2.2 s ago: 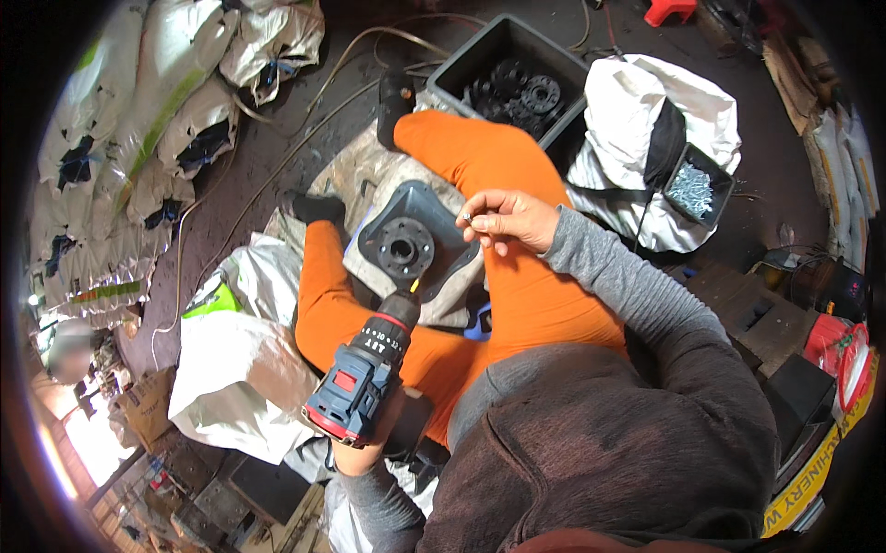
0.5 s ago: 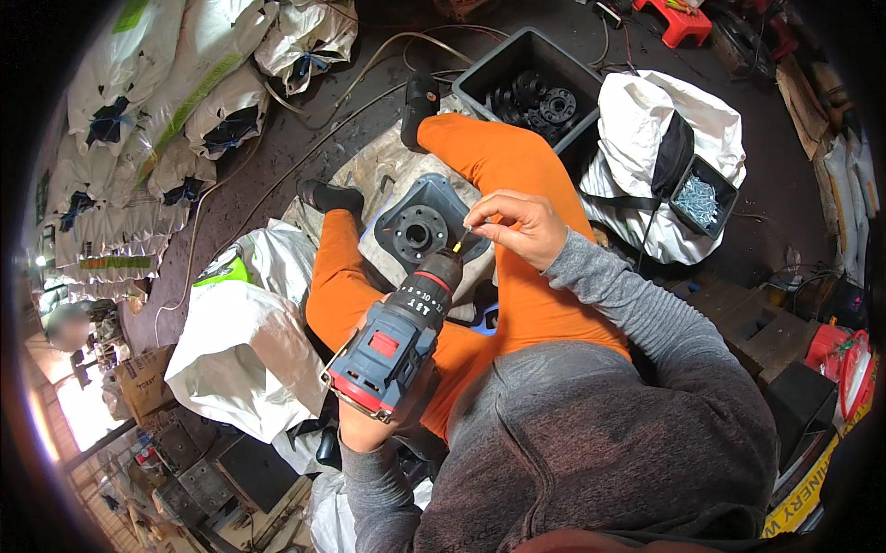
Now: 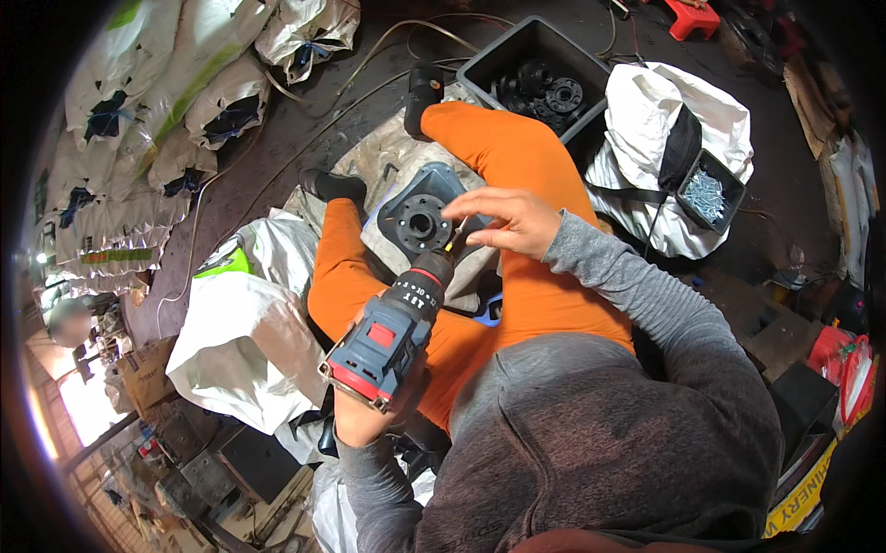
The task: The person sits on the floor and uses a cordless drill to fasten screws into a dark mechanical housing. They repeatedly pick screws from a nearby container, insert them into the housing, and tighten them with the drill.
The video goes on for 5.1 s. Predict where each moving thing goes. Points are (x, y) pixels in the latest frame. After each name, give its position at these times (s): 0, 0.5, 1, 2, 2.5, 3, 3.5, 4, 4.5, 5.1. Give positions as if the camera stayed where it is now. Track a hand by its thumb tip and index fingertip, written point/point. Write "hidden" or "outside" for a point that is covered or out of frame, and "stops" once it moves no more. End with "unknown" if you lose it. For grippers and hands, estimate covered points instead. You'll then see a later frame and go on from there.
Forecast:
blue and red cordless drill: (390, 332) (366, 257) (366, 228) (359, 311) (407, 372) (392, 432) (398, 418) (429, 386) (443, 371) (442, 367)
black horn-shaped housing with flange: (431, 217) (428, 223) (428, 217) (430, 228) (308, 309) (401, 452) hidden hidden hidden hidden
black horn-shaped housing: hidden hidden hidden hidden hidden hidden hidden hidden (394, 227) (427, 218)
left hand: (414, 352)/(418, 331) (385, 289)/(381, 267) (366, 272)/(362, 241) (377, 334)/(372, 297) (356, 367)/(328, 341) (377, 477)/(377, 481) (263, 304)/(256, 307) (250, 331)/(244, 332) (343, 255)/(350, 243) (415, 410)/(408, 380)
right hand: (475, 238)/(453, 215) (431, 210)/(428, 196) (431, 218)/(426, 210) (434, 220)/(436, 216) (371, 260)/(354, 254) (442, 414)/(435, 412) (432, 388)/(422, 381) (437, 398)/(422, 388) (481, 194)/(473, 188) (508, 119)/(517, 97)

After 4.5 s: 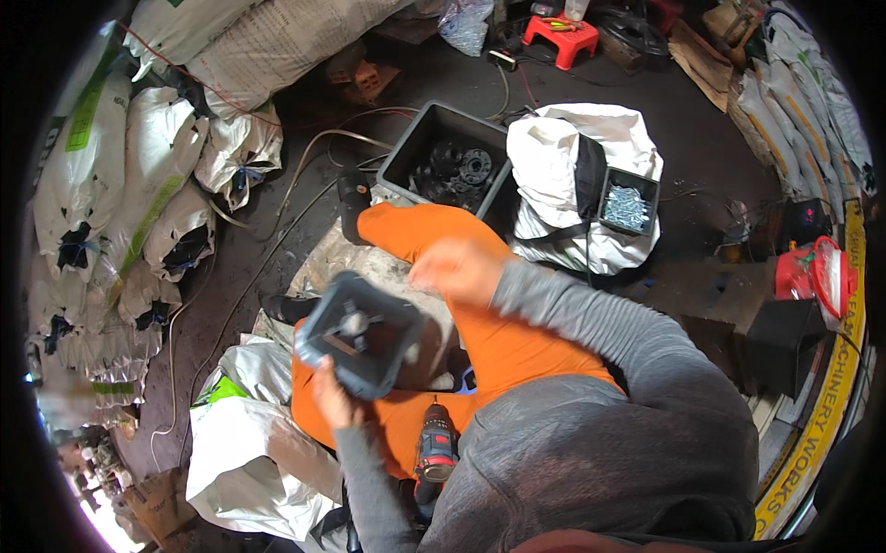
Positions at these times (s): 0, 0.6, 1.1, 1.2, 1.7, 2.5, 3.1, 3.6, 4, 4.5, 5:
black horn-shaped housing: (359, 333) (385, 315) stops
small black tub of screws: (629, 202) (629, 202) (629, 202) (629, 202) (629, 202) (629, 202) (647, 205) (555, 230) (520, 243) (626, 212) (628, 206)
left hand: (321, 367)/(324, 355) (425, 488)/(410, 464) (461, 458)/(435, 435) (461, 458)/(434, 436) (452, 461)/(424, 440) (436, 454)/(410, 437) (394, 355)/(376, 317) (529, 246)/(469, 186) (488, 253)/(449, 205) (419, 264)/(399, 238) (390, 325)/(375, 308)
right hand: (423, 287)/(416, 284) (434, 206)/(438, 182) (406, 327)/(384, 331) (408, 324)/(389, 329) (383, 327)/(380, 324) (626, 204)/(626, 197) (653, 224)/(655, 214) (576, 253)/(564, 220) (550, 257)/(538, 218) (634, 245)/(637, 211) (635, 229)/(642, 206)

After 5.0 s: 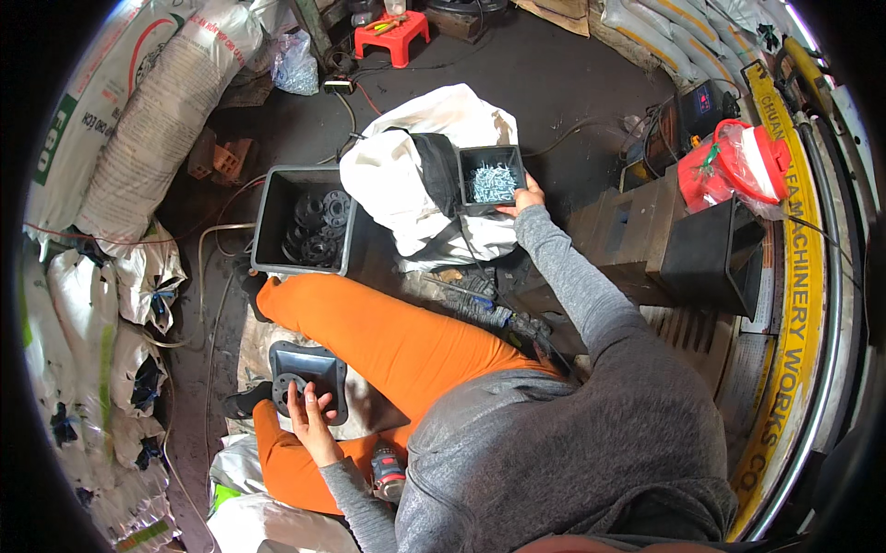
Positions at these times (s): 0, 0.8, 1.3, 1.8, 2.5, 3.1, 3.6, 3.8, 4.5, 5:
handful of silver screws: hidden hidden hidden (503, 165) (515, 159) (318, 379) (345, 411) (335, 411) hidden hidden
silver screw: hidden hidden hidden hidden hidden hidden hidden (322, 422) (289, 398) (293, 416)
left hand: (305, 396)/(291, 384) (320, 463)/(300, 451) (316, 477)/(297, 466) (323, 471)/(308, 459) (334, 461)/(320, 450) (316, 400)/(299, 398) (330, 423)/(328, 426) (317, 422)/(315, 426) (290, 401)/(288, 405) (288, 417)/(283, 412)
right hand: (512, 195)/(512, 168) (490, 198)/(483, 174) (488, 176)/(483, 173) (501, 150)/(493, 156) (522, 138)/(522, 148) (297, 343)/(310, 369) (322, 388)/(331, 407) (314, 388)/(319, 407) (307, 354)/(311, 362) (292, 390)/(299, 384)

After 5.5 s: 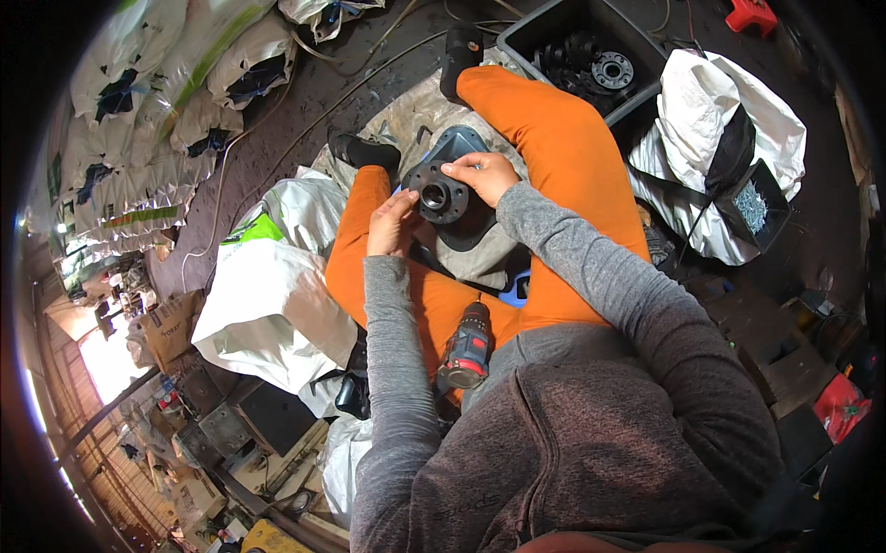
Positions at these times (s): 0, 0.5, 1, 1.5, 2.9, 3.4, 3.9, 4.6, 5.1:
blue and red cordless drill: (468, 346) (468, 346) (421, 323) (357, 239) (375, 211) (355, 292) (373, 340) (433, 341) (419, 352)
round black flange with holes: (438, 192) (445, 192) (446, 190) (446, 188) (447, 181) (454, 208) stops
handful of silver screws: hidden hidden hidden hidden hidden hidden hidden (514, 215) (521, 273)
left hand: (409, 194)/(415, 192) (406, 276)/(398, 256) (439, 352)/(419, 319) (384, 269)/(369, 246) (378, 256)/(374, 232) (383, 324)/(371, 302) (403, 353)/(389, 331) (450, 362)/(449, 345) (447, 377)/(443, 354)
right hand: (442, 171)/(450, 175) (452, 177)/(469, 173) (453, 176)/(471, 170) (452, 179)/(471, 177) (453, 187)/(473, 184) (449, 131)/(438, 123) (480, 129)/(471, 118) (512, 181)/(490, 183) (501, 243)/(487, 255)

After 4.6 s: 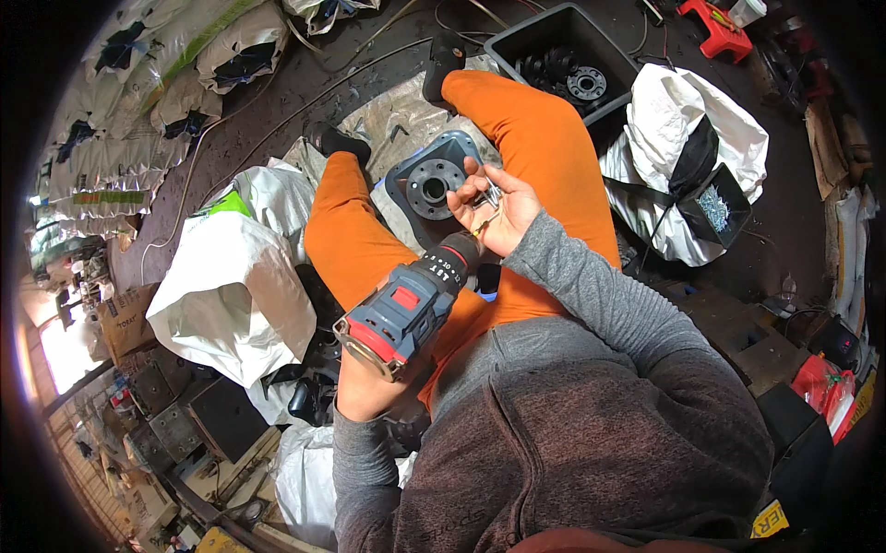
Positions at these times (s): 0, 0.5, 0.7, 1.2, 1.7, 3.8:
blue and red cordless drill: (408, 304) (391, 320) (393, 324) (409, 325) (402, 323) (381, 254)
round black flange with holes: (435, 188) (435, 188) (435, 188) (435, 188) (435, 188) (426, 210)
handful of silver screws: (489, 198) (493, 254) (493, 255) (480, 260) (472, 255) hidden
silver screw: hidden (469, 241) (470, 242) (462, 247) (450, 245) (429, 215)
left hand: (421, 336)/(423, 316) (418, 354)/(415, 327) (418, 354)/(418, 329) (419, 348)/(411, 308) (410, 346)/(405, 310) (383, 287)/(379, 240)
right hand: (488, 165)/(468, 164) (475, 223)/(459, 237) (473, 227)/(464, 240) (464, 228)/(461, 244) (455, 226)/(448, 240) (435, 188)/(450, 207)

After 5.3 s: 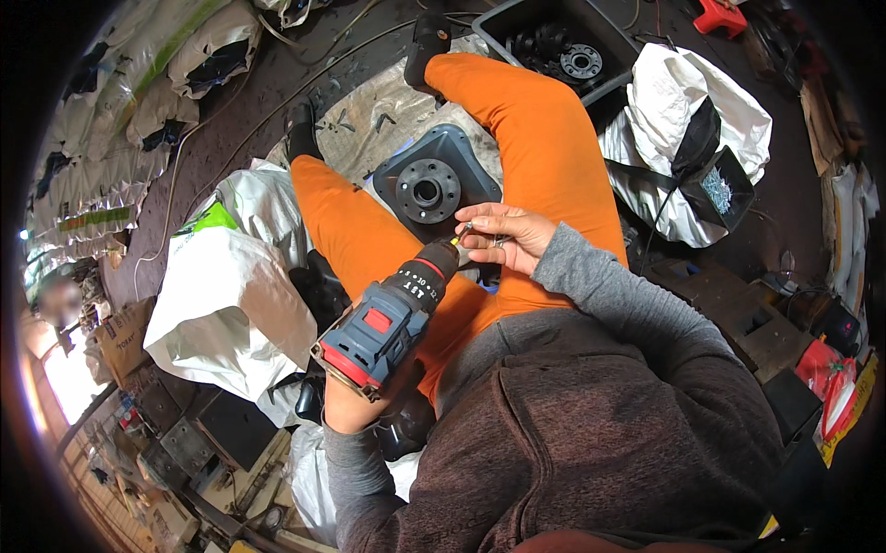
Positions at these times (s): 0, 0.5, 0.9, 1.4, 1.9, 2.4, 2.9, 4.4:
blue and red cordless drill: (386, 322) (400, 317) (388, 260) (420, 247) (411, 239) (401, 278) (372, 299) (376, 216)
round black flange with holes: (428, 191) (428, 191) (428, 191) (423, 197) (418, 199) (426, 189) (426, 189) (419, 209)
handful of silver screws: (498, 241) (501, 247) hidden hidden hidden (488, 189) (495, 222) hidden
left hand: (404, 343)/(410, 326) (403, 354)/(405, 314) (393, 293)/(392, 267) (429, 285)/(413, 216) (406, 280)/(403, 259) (416, 306)/(421, 287) (396, 328)/(396, 311) (379, 254)/(372, 209)
right hand: (479, 215)/(459, 215) (478, 223)/(461, 226) (462, 150)/(448, 149) (440, 188)/(452, 190) (438, 191)/(450, 190) (482, 149)/(444, 166) (465, 198)/(447, 201) (444, 197)/(444, 200)

